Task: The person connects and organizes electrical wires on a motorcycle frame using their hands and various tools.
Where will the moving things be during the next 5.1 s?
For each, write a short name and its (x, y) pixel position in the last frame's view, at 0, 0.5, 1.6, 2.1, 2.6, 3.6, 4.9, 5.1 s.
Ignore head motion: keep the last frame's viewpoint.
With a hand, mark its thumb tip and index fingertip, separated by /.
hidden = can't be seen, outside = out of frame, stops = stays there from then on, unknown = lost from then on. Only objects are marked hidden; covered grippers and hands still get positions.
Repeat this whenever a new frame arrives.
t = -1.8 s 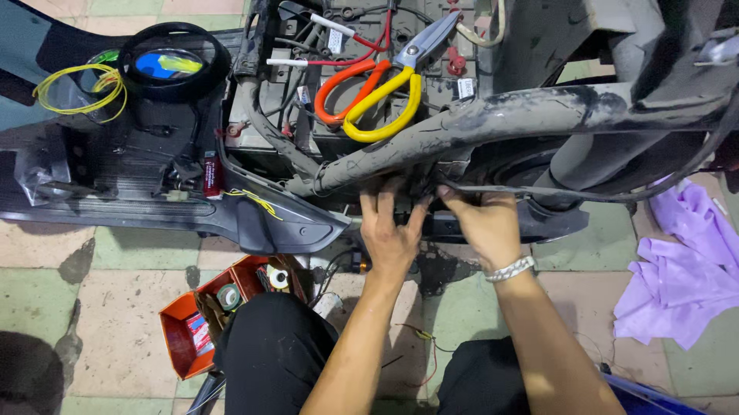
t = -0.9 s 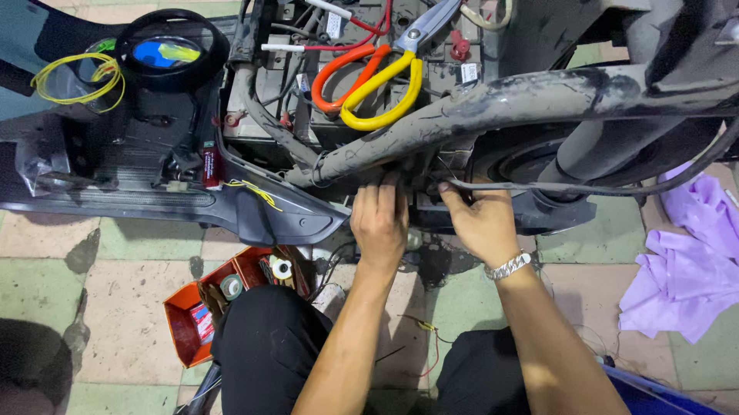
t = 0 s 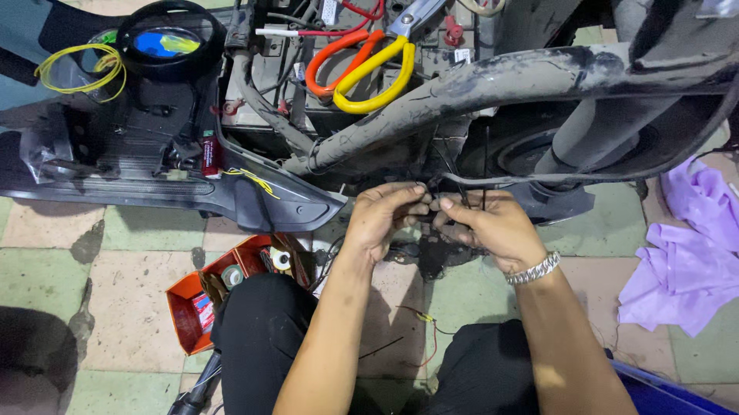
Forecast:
bunch of black zip ties: (473, 198) (469, 193) (465, 197) (450, 206) (455, 199) hidden (601, 112) (595, 131)
left hand: (415, 189)/(421, 190) (424, 193)/(429, 189) (421, 191)/(427, 187) (417, 190)/(421, 205) (405, 194)/(408, 206) (383, 219)/(396, 239) (431, 370)/(435, 363) (422, 202)/(410, 217)
right hand: (444, 202)/(441, 209) (444, 194)/(438, 204) (440, 200)/(440, 199) (422, 213)/(427, 207) (428, 192)/(420, 205) (438, 181)/(431, 196) (586, 105)/(589, 119) (576, 116)/(573, 143)

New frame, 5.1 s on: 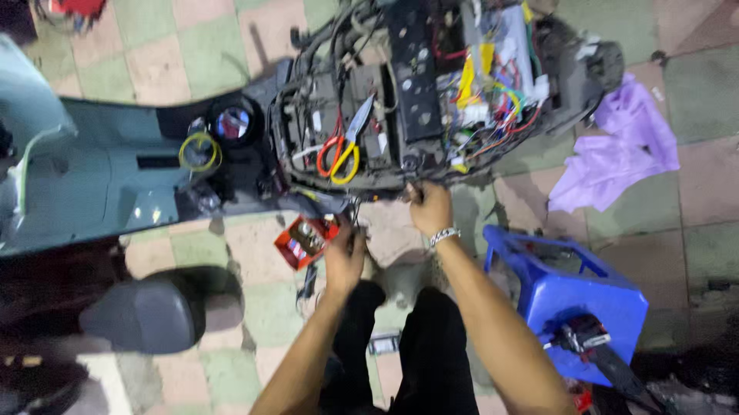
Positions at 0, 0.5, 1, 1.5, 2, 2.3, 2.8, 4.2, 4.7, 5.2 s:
bunch of black zip ties: (418, 193) (416, 196) (447, 177) (432, 191) (446, 193) (444, 191) (445, 192) (419, 197) (418, 199) (428, 197)
single black zip tie: hidden hidden hidden (378, 198) (378, 199) (377, 199) (377, 198) (379, 202) (328, 182) (350, 167)
long gray cable: hidden (404, 179) (421, 173) (419, 173) (421, 175) (419, 174) (420, 175) (417, 174) (414, 177) (418, 180)
left hand: (361, 235)/(361, 236) (398, 190)/(397, 165) (398, 198)/(407, 182) (394, 190)/(393, 165) (395, 196)/(390, 167) (395, 196)/(392, 167) (397, 192)/(396, 165) (394, 192)/(390, 166) (338, 181)/(337, 172) (391, 161)/(400, 155)
right hand: (409, 191)/(413, 196) (407, 188)/(411, 189) (442, 168)/(447, 168) (414, 184)/(418, 197) (432, 178)/(426, 191) (432, 176)/(428, 189) (433, 179)/(426, 189) (407, 184)/(409, 196) (402, 188)/(398, 193) (406, 189)/(417, 187)

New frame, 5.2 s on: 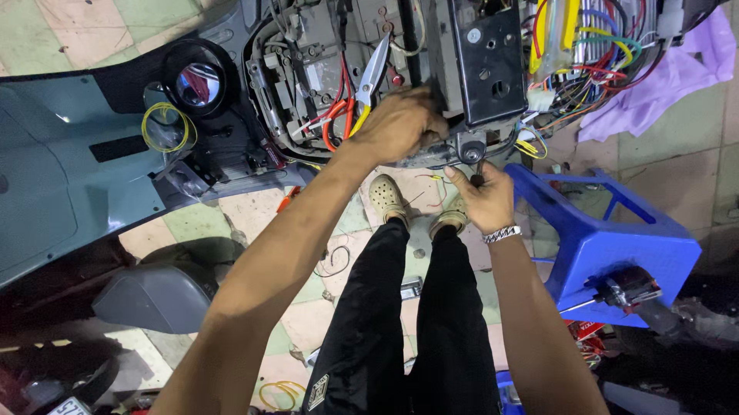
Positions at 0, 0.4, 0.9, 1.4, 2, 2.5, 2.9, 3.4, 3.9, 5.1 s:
single black zip tie: (378, 157) (399, 138) (426, 115) (430, 122) (437, 162) (436, 161) (436, 160) (438, 162) (441, 165) (435, 157)
left hand: (429, 140)/(442, 131) (427, 127)/(434, 117) (445, 129)/(432, 121) (430, 122)/(425, 113) (426, 167)/(430, 154) (427, 165)/(428, 154) (426, 166)/(428, 155) (434, 167)/(433, 154) (440, 169)/(437, 155) (434, 157)/(431, 139)
right hand: (448, 171)/(460, 165) (449, 170)/(452, 177) (448, 176)/(451, 177) (462, 180)/(461, 191) (445, 172)/(441, 181) (450, 163)/(439, 183) (450, 163)/(438, 181) (450, 165)/(438, 181) (451, 166)/(439, 176) (451, 170)/(440, 182)

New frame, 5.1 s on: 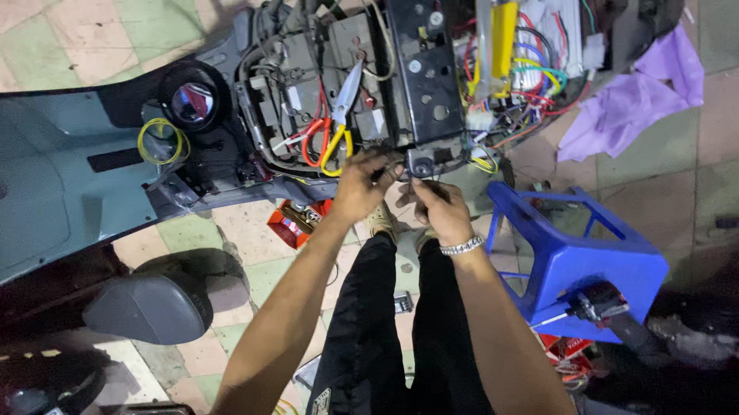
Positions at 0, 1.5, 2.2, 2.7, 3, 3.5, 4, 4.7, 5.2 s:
bunch of black zip ties: (436, 189) (485, 146) (491, 252) (611, 207) outside outside outside outside outside
left hand: (396, 169)/(394, 153) (438, 224)/(443, 221) (545, 280)/(530, 252) (628, 190)/(596, 193) outside outside outside outside (592, 4)/(562, 16)
right hand: (414, 182)/(404, 193) (468, 143)/(469, 133) (495, 256)/(485, 238) (603, 216)/(584, 232) outside outside outside outside outside

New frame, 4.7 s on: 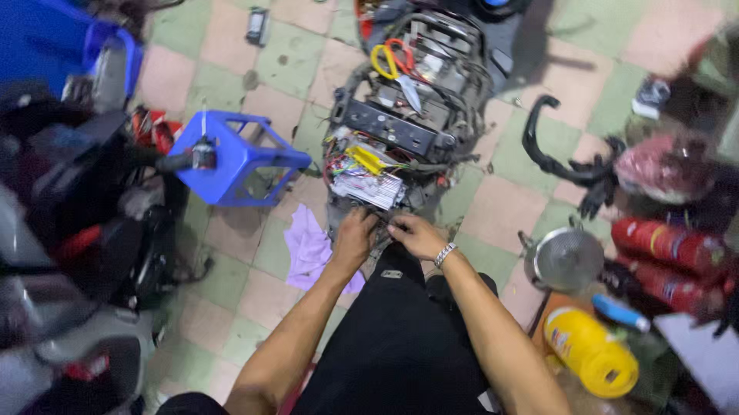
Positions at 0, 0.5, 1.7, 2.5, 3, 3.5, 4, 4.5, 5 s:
bunch of black zip ties: (398, 225) (408, 211) (416, 195) (403, 194) (398, 208) (392, 221) (404, 208) (424, 211) (428, 205)
thin yellow-green wire: hidden hidden hidden hidden hidden (348, 209) (347, 204) (359, 206) (394, 214)
left hand: (376, 228)/(379, 220) (351, 203)/(357, 197) (352, 166)/(347, 158) (352, 157)/(330, 123) (347, 188)/(344, 159) (322, 202)/(317, 189) (325, 189)/(317, 177) (338, 200)/(330, 195) (390, 230)/(389, 221)
right hand: (390, 227)/(389, 224) (403, 217)/(402, 223) (410, 198)/(410, 199) (393, 198)/(394, 199) (389, 214)/(391, 211) (390, 226)/(395, 226) (398, 210)/(400, 208) (421, 215)/(426, 215) (423, 210)/(426, 212)

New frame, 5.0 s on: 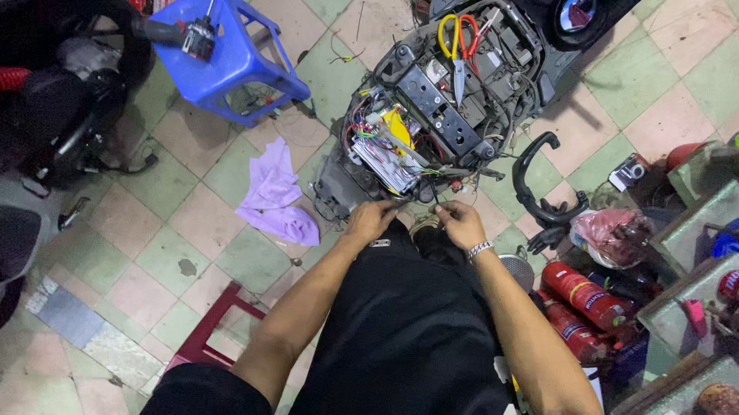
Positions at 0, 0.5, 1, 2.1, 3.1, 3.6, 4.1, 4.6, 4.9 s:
bunch of black zip ties: (441, 205) (438, 206) (476, 219) (677, 67) (571, 55) (567, 52) (523, 128) (530, 121) (533, 144)
thin yellow-green wire: (404, 201) (412, 202) (442, 205) (539, 138) (530, 120) (526, 116) (504, 149) (490, 160) (480, 169)
left hand: (394, 214)/(395, 204) (416, 209)/(404, 198) (426, 199)/(416, 195) (417, 186)/(420, 188) (488, 167)/(480, 166) (491, 163)/(484, 167) (488, 165)/(481, 163) (448, 190)/(445, 185) (443, 191)/(441, 187)
right hand: (436, 209)/(435, 211) (435, 207)/(435, 207) (479, 226)/(477, 222) (684, 79)/(673, 84) (570, 59)/(566, 66) (566, 52)/(561, 59) (521, 132)/(518, 137) (521, 129)/(517, 130) (526, 148)/(528, 147)

